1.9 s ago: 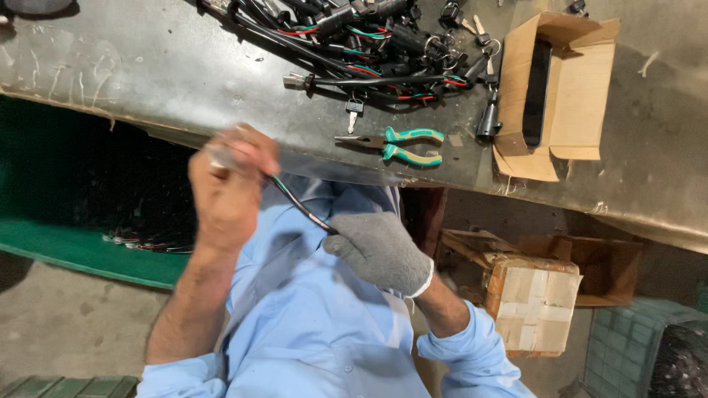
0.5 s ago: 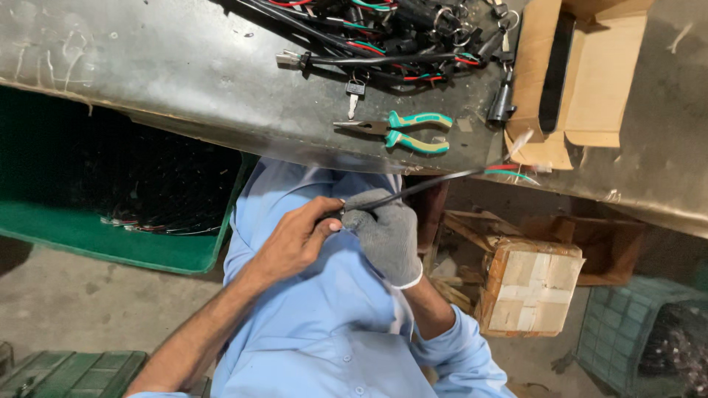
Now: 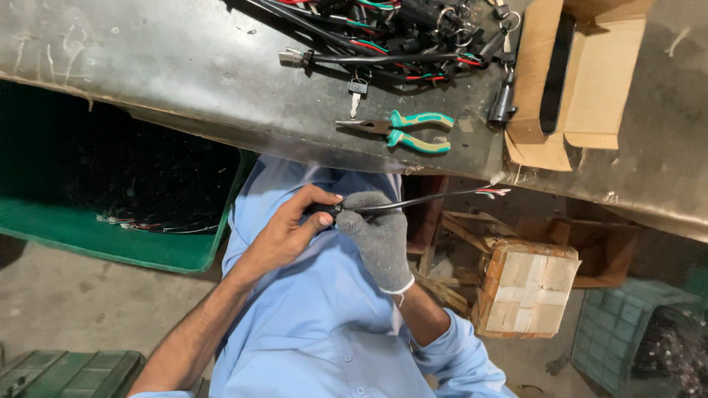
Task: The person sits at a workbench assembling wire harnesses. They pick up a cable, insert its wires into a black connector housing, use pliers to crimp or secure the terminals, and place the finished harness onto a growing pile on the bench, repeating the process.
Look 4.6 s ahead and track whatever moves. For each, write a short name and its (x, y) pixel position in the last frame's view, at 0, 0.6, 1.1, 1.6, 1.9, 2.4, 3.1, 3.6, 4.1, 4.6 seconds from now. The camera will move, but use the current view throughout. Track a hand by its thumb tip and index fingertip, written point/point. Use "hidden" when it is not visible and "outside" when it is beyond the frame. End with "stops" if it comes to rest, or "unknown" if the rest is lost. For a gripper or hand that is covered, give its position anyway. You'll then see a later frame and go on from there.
teal-handled needle-nose pliers: (398, 130) (398, 130) (402, 187) (383, 203) (353, 215) (360, 209) (362, 208) (356, 220) (349, 214) (357, 210)
black ignition switch wire harness: (405, 203) (397, 176) (378, 137) (396, 158) (392, 160) (400, 174) (401, 172) (380, 159) (382, 162) (400, 171)
left hand: (336, 216)/(341, 200) (332, 215)/(338, 199) (328, 191)/(317, 156) (335, 224)/(326, 197) (337, 224)/(328, 199) (336, 230)/(332, 209) (331, 218)/(326, 199) (332, 216)/(315, 188) (320, 201)/(317, 179) (330, 218)/(326, 187)
right hand: (343, 216)/(349, 205) (342, 206)/(341, 199) (372, 171)/(402, 163) (356, 188)/(350, 190) (340, 220)/(346, 199) (351, 217)/(353, 195) (351, 213)/(352, 192) (342, 230)/(357, 217) (333, 223)/(347, 202) (341, 216)/(345, 192)

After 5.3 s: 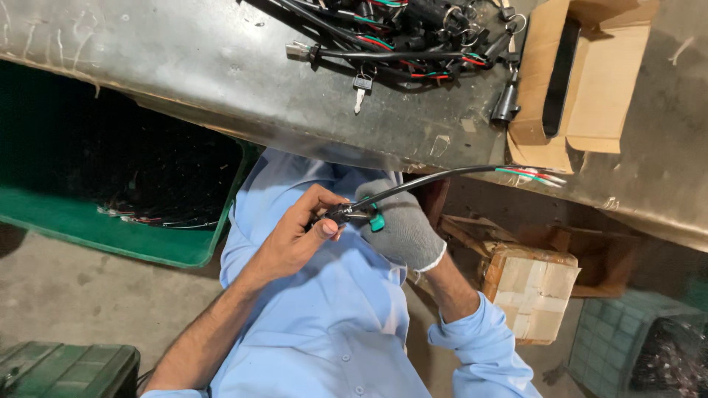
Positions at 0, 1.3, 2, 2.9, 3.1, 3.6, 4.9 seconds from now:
teal-handled needle-nose pliers: (374, 218) (361, 204) (402, 128) (408, 128) stops
black ignition switch wire harness: (425, 180) (394, 152) hidden hidden hidden hidden hidden
black ignition switch wire harness: (398, 55) (398, 55) (398, 55) (411, 139) (464, 134) (448, 194) (311, 149)
left hand: (335, 224)/(343, 209) (349, 196)/(336, 171) (235, 154)/(204, 130) (374, 200)/(371, 155) (374, 221)/(375, 191) (346, 189)/(343, 195) (226, 168)/(200, 117)
right hand: (367, 221)/(363, 204) (345, 208)/(349, 192) (372, 139)/(398, 106) (416, 160)/(387, 176) (468, 149)/(430, 161) (411, 214)/(385, 203) (356, 200)/(356, 186)

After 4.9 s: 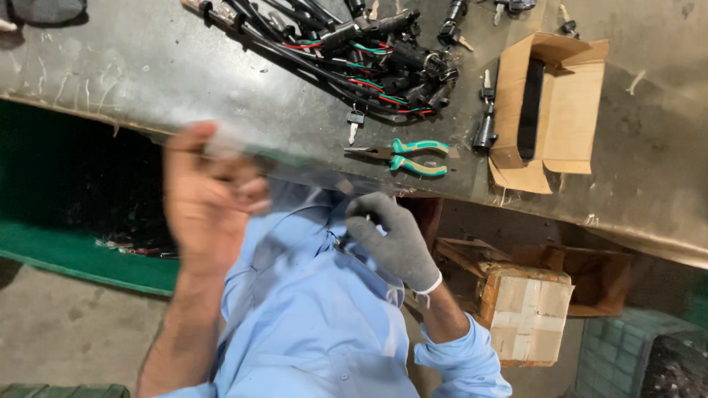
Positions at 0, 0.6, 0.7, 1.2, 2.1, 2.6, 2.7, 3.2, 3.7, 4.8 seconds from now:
teal-handled needle-nose pliers: (399, 156) (399, 156) (399, 156) (399, 156) (399, 156) (380, 229) (351, 228) (344, 230) (342, 241) (338, 228)
black ignition switch wire harness: (310, 177) (409, 193) (399, 169) (422, 210) (414, 175) (376, 165) (378, 168) (376, 174) (362, 168) (367, 174)
left hand: (232, 196)/(209, 151) (340, 242)/(337, 224) (342, 246)/(341, 223) (337, 246)/(343, 227) (339, 225)/(338, 193) (329, 231)/(314, 197) (324, 238)/(312, 209) (314, 236)/(315, 227) (319, 234)/(301, 211) (314, 230)/(307, 209)
right hand: (353, 224)/(353, 211) (348, 236)/(349, 217) (347, 236)/(360, 217) (342, 253)/(349, 235) (347, 210)/(348, 204) (351, 226)/(362, 218) (333, 238)/(338, 223) (332, 234)/(333, 226) (326, 253)/(339, 238) (324, 236)/(329, 220)

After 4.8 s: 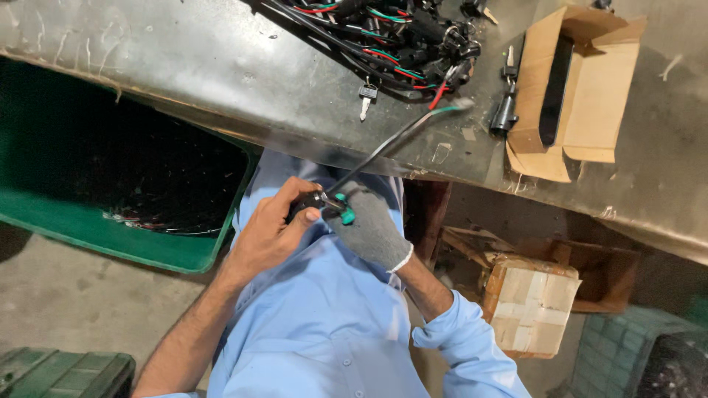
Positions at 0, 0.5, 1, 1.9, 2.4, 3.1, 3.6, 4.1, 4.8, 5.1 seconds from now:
teal-handled needle-nose pliers: (344, 210) (348, 213) (389, 166) (406, 136) stops
black ignition switch wire harness: (376, 155) (382, 146) (108, 191) hidden hidden hidden hidden hidden hidden hidden
black ignition switch wire harness: hidden hidden hidden (440, 21) (360, 162) (316, 171) (443, 178) (437, 182) (406, 171) (390, 146)
left hand: (320, 211)/(314, 189) (335, 207)/(319, 177) (230, 177)/(190, 160) outside (322, 164)/(322, 139) (249, 136)/(218, 117) (342, 210)/(344, 195) (349, 213)/(357, 200) (351, 217)/(356, 200) (329, 187)/(333, 180)
right hand: (330, 217)/(335, 201) (336, 225)/(345, 205) (376, 168)/(381, 143) (440, 128)/(467, 104) (398, 186)/(388, 179) (360, 197)/(359, 181) (370, 200)/(368, 187) (354, 219)/(359, 204) (360, 210)/(363, 204) (380, 183)/(412, 144)

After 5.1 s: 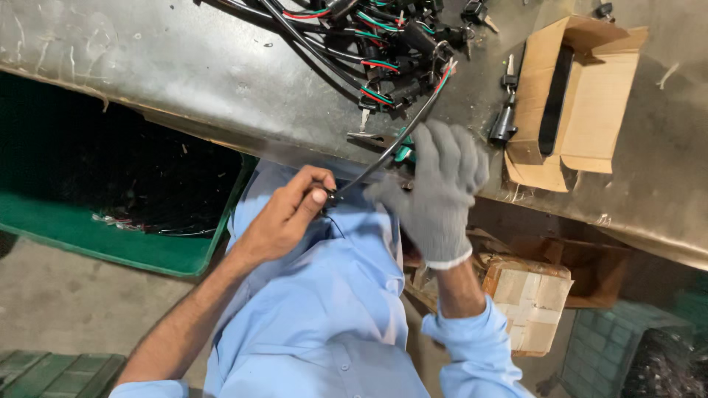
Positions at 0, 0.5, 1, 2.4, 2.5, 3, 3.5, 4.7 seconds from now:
teal-handled needle-nose pliers: (404, 148) (348, 224) (352, 217) (334, 214) (338, 216) (357, 218) (395, 149) (400, 146)
black ignition switch wire harness: (387, 153) (384, 171) (387, 183) (374, 157) (376, 156) (403, 174) (157, 203) hidden
black ignition switch wire harness: (321, 55) (321, 55) (321, 55) (321, 55) (321, 55) (321, 55) (321, 55) (351, 224)
left hand: (325, 194)/(329, 186) (332, 233)/(319, 205) (328, 236)/(322, 217) (319, 206)/(305, 176) (316, 212)/(307, 187) (324, 223)/(324, 206) (220, 166)/(171, 142) (296, 196)/(267, 191)
right hand: (376, 190)/(409, 151) (332, 231)/(338, 210) (342, 223)/(343, 204) (316, 220)/(326, 203) (319, 222)/(328, 201) (339, 224)/(343, 200) (375, 163)/(392, 129) (357, 227)/(352, 218)

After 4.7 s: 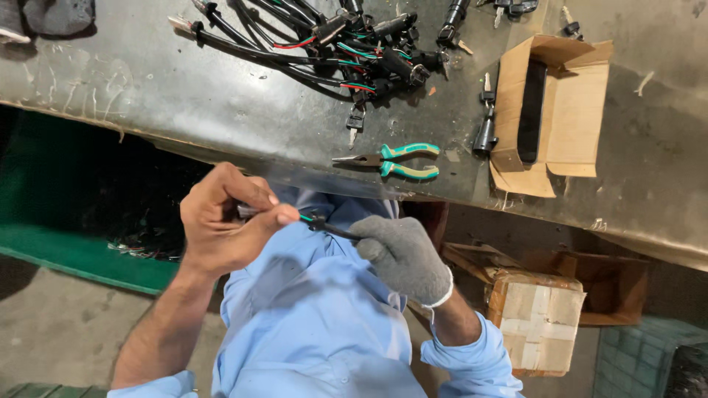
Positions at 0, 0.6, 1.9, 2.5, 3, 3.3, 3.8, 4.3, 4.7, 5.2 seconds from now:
teal-handled needle-nose pliers: (389, 161) (389, 161) (389, 161) (389, 161) (389, 161) (389, 161) (389, 161) (389, 161) (389, 161) (388, 230)
black ignition switch wire harness: (343, 233) (386, 175) (420, 225) (309, 226) (400, 193) (405, 197) (410, 193) (392, 193) (380, 179) (393, 198)
left hand: (293, 211)/(266, 207) (317, 215)/(301, 167) (323, 223)/(326, 220) (268, 200)/(288, 187) (335, 242)/(337, 216) (336, 243)/(335, 218) (334, 243)/(340, 224) (340, 240)/(342, 220) (321, 221)/(324, 205) (341, 260)/(330, 228)
right hand: (355, 241)/(349, 233) (368, 205)/(361, 206) (366, 249)/(360, 256) (329, 253)/(344, 250) (359, 222)/(352, 217) (354, 232)/(357, 214) (340, 245)/(348, 223) (348, 236)/(352, 220) (348, 231)/(350, 210) (368, 225)/(362, 215)

